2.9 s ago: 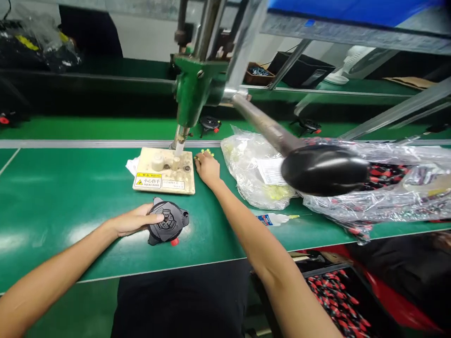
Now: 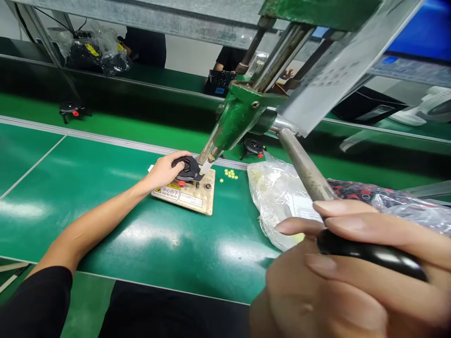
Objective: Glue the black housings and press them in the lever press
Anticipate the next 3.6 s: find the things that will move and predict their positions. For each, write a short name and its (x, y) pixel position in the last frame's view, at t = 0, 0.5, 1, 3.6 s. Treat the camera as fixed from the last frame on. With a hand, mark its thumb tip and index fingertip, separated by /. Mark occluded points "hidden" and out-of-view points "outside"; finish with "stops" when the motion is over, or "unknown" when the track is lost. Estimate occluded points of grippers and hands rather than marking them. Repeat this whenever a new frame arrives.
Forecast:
black housing with red knob: (187, 169) (188, 170) (183, 168) (178, 131)
press lever with black knob: (370, 255) (352, 241) (337, 228) (243, 198)
left hand: (182, 164)/(191, 157) (182, 165)/(191, 157) (181, 162)/(188, 155) (104, 187)/(96, 206)

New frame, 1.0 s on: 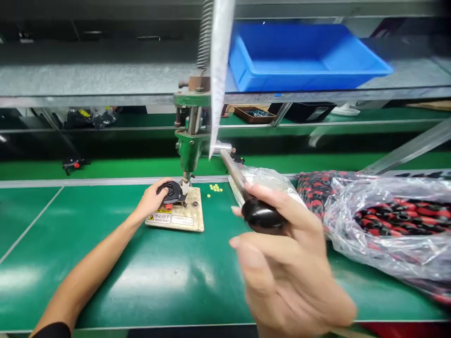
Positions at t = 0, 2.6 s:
black housing with red knob: (171, 193) (162, 163)
press lever with black knob: (264, 214) (232, 211)
left hand: (168, 189)/(174, 181) (102, 226)/(95, 247)
right hand: (243, 246)/(230, 248) (276, 263)/(301, 289)

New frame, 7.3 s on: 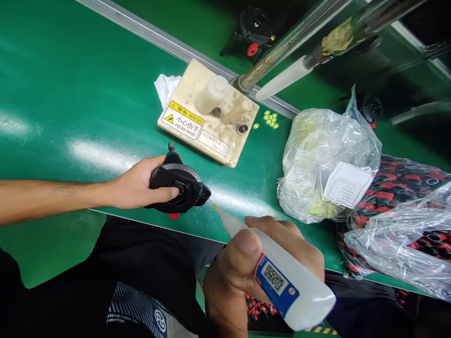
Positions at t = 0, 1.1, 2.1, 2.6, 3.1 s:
glue bottle with blue label: (282, 277) (279, 271) (306, 248) (289, 225) (294, 227)
small yellow plug: (256, 126) (256, 126) (256, 126) (256, 126) (260, 117)
left hand: (184, 194)/(187, 174) (185, 186)/(190, 174) (184, 180)/(185, 176) (183, 178)/(184, 171) (186, 182)/(186, 172)
right hand: (235, 219)/(232, 227) (238, 227)/(242, 219) (302, 247)/(281, 219) (284, 218)/(291, 215) (249, 138)/(247, 128)

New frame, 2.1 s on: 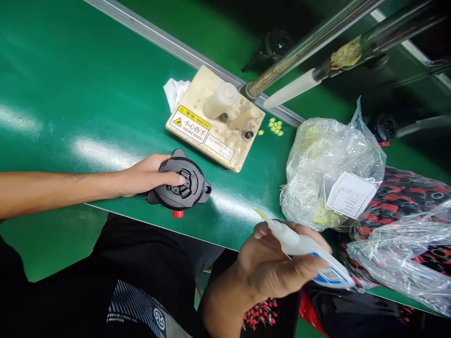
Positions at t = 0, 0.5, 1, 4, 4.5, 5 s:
black housing with red knob: (180, 183) (181, 185) (183, 186) (228, 87) (227, 92) (229, 92)
glue bottle with blue label: (310, 255) (293, 232) (298, 235) stops
small yellow plug: (261, 132) (261, 132) (266, 124) hidden hidden hidden
left hand: (191, 182)/(190, 178) (189, 180)/(189, 174) (193, 184)/(191, 175) (239, 78)/(248, 68) (238, 81)/(249, 72) (236, 84)/(247, 73)
right hand: (306, 255)/(285, 226) (287, 225)/(295, 222) (254, 144)/(252, 134) unknown

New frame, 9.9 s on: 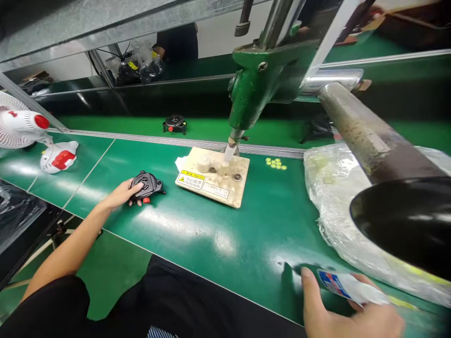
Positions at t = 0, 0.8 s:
black housing with red knob: (146, 186) (189, 217)
glue bottle with blue label: (350, 288) (279, 260)
left hand: (146, 182)/(144, 186) (186, 216)/(199, 218)
right hand: (304, 274)/(346, 272) (277, 263)/(285, 257)

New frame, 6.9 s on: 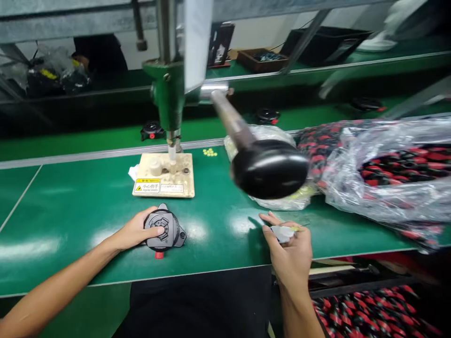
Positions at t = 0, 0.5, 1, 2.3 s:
left hand: (169, 228)/(167, 217) (173, 226)/(173, 217) (169, 227)/(170, 218) (164, 228)/(161, 202)
right hand: (262, 223)/(281, 227) (261, 243)/(265, 237) unknown

